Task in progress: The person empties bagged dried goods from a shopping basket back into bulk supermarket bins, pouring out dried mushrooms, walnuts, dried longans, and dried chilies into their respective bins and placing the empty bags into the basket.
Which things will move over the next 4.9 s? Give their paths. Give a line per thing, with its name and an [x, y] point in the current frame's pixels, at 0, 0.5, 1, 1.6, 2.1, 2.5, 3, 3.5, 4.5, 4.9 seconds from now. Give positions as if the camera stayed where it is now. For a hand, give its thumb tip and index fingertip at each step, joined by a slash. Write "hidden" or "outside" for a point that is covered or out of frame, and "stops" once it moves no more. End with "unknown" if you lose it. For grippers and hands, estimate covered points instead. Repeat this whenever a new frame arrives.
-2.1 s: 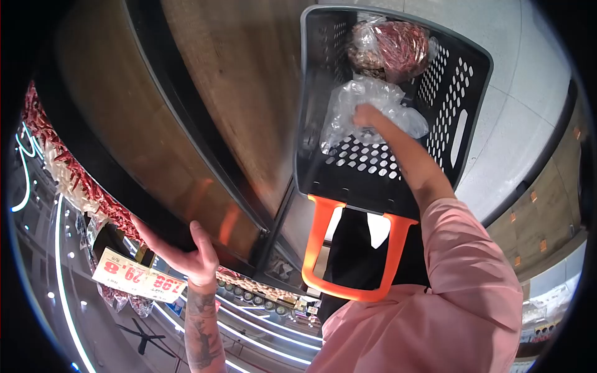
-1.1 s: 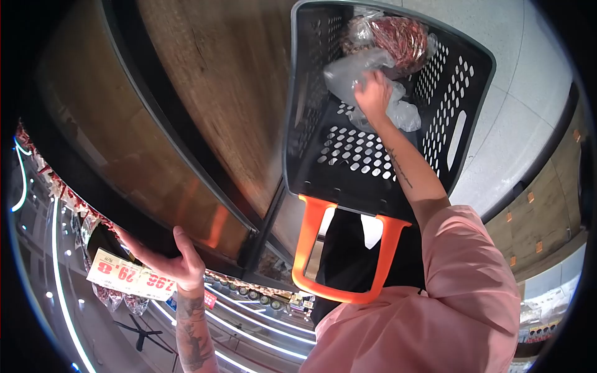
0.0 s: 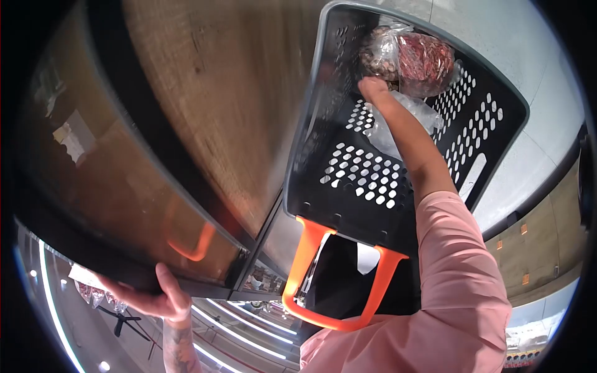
clear bag of dried mushrooms: [384, 82] [381, 84] [377, 90] [376, 81] [365, 152] [323, 311] outside outside [112, 316] [106, 308]
clear plastic bag for dried longans: [381, 54] [381, 54] [381, 54] [382, 43] [388, 101] [338, 315] outside outside [180, 362] [188, 372]
left hand: [150, 270]/[95, 271] [150, 271]/[95, 273] [151, 272]/[97, 270] [152, 271]/[97, 269] [153, 292]/[96, 292] [154, 316]/[104, 323] outside outside [113, 317]/[110, 309] [109, 309]/[113, 297]
right hand: [365, 88]/[365, 91] [380, 94]/[380, 95] [388, 92]/[390, 94] [377, 52]/[379, 53] [386, 146]/[386, 145] [356, 323]/[368, 312] outside outside outside outside

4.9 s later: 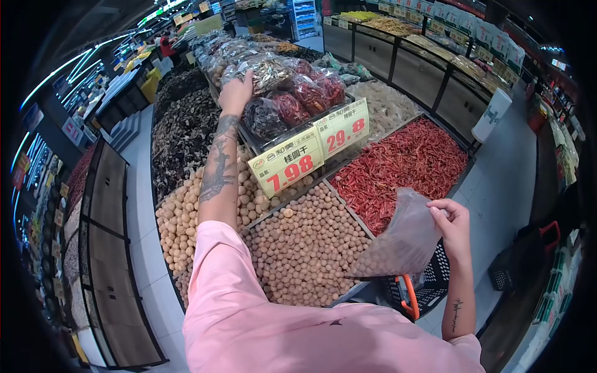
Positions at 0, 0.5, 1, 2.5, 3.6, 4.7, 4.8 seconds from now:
clear plastic bag for dried longans: [401, 241] [426, 225] [395, 198] [304, 257] [296, 239] [337, 167] [343, 171]
left hand: [251, 74]/[239, 88] [414, 217]/[412, 169] [403, 177]/[402, 189] [255, 278]/[252, 274] [274, 291]/[252, 280] [326, 300]/[330, 287] [328, 294]/[329, 279]
right hand: [432, 210]/[429, 207] [444, 178]/[438, 172] [441, 158]/[431, 150] [331, 238]/[330, 239] [284, 185]/[287, 186] [349, 120]/[349, 110] [363, 126]/[363, 115]

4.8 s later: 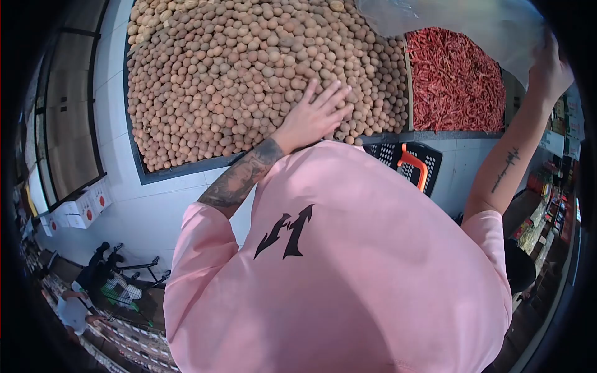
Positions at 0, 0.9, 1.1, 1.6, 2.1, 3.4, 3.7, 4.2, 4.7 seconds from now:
black shopping basket with orange handle: [409, 166] [409, 166] [409, 166] [409, 166] [409, 166] [409, 166] [414, 174] [443, 175] [458, 171]
clear plastic bag for dried longans: [457, 19] [488, 89] [482, 98] [471, 113] [479, 128] [423, 191] [454, 130] stops
left hand: [336, 128]/[351, 110] [364, 134]/[376, 132] [352, 115]/[365, 114] [340, 133]/[361, 129] [423, 127]/[454, 97] [450, 211]/[451, 204] [424, 201]/[428, 192] [449, 199]/[451, 188] [466, 198]/[466, 189]

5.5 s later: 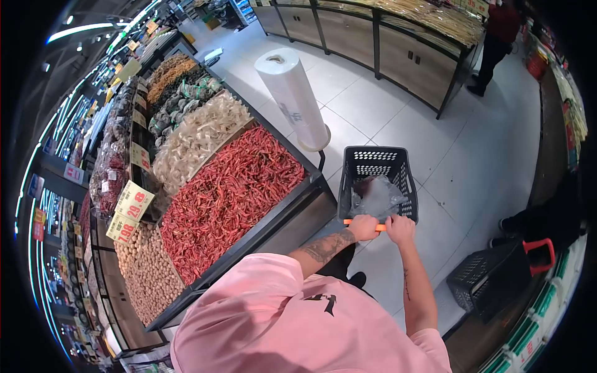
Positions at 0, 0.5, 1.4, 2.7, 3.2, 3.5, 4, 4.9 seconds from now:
black shopping basket with orange handle: [377, 188] [370, 153] [344, 119] [307, 97] [313, 104] stops
clear plastic bag for dried longans: [380, 198] [380, 198] [380, 198] [380, 198] [312, 103] [320, 110] [330, 123] [333, 129]
clear bag of dried red chilies: [364, 186] [364, 186] [364, 186] [364, 186] [364, 186] [364, 186] [305, 121] [306, 123]
left hand: [376, 233]/[372, 230] [381, 182]/[378, 180] [369, 119]/[364, 120] [311, 78]/[306, 81] [257, 99]/[255, 96] [251, 101]/[251, 100] stops
right hand: [390, 219]/[394, 224] [388, 167]/[395, 172] [367, 105]/[373, 107] [320, 80]/[325, 82] [310, 88]/[312, 90] [309, 97]/[311, 98] [313, 108]/[315, 107] [315, 114]/[317, 114]

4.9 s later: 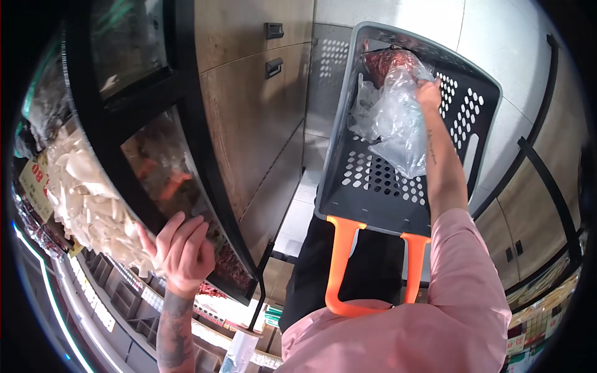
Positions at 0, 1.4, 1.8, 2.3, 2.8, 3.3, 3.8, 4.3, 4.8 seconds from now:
clear plastic bag for dried longans: [401, 126] [367, 167] [367, 167] [367, 167] hidden hidden hidden hidden hidden
clear bag of dried red chilies: [392, 67] [434, 57] [540, 44] [165, 156] [135, 172] [185, 147] [195, 139] [163, 156] [167, 154]
left hand: [193, 237]/[204, 228] [195, 259]/[190, 267] outside outside outside outside [175, 315]/[170, 313] [180, 297]/[176, 293] [192, 329]/[187, 317]
right hand: [419, 84]/[420, 84] [472, 195]/[479, 196] unknown

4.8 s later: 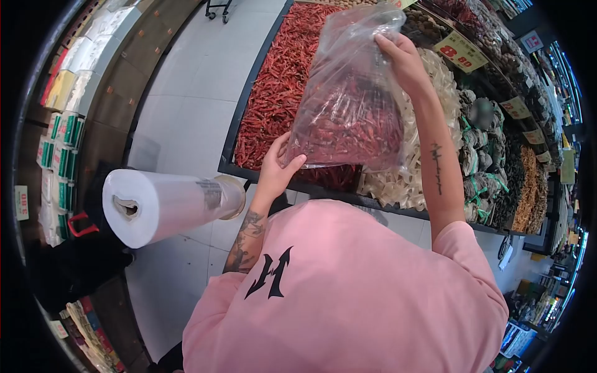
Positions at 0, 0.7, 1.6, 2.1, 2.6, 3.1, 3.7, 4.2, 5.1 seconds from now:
clear bag of dried red chilies: [353, 107] [330, 93] [344, 83] [333, 110] [356, 90] [353, 64] [355, 53] [349, 69] [365, 76]
left hand: [305, 157]/[294, 133] [323, 126]/[306, 116] [326, 84]/[323, 75] [324, 142]/[322, 133] [313, 68]/[325, 69] [293, 34]/[290, 37] [312, 96]/[284, 75] [328, 128]/[299, 99] outside
right hand: [382, 34]/[370, 34] [354, 125]/[365, 103] [380, 77]/[378, 70] [368, 161]/[381, 143] [411, 107]/[405, 116] [426, 22]/[425, 33] outside/[421, 8] outside [440, 0]/[436, 13]

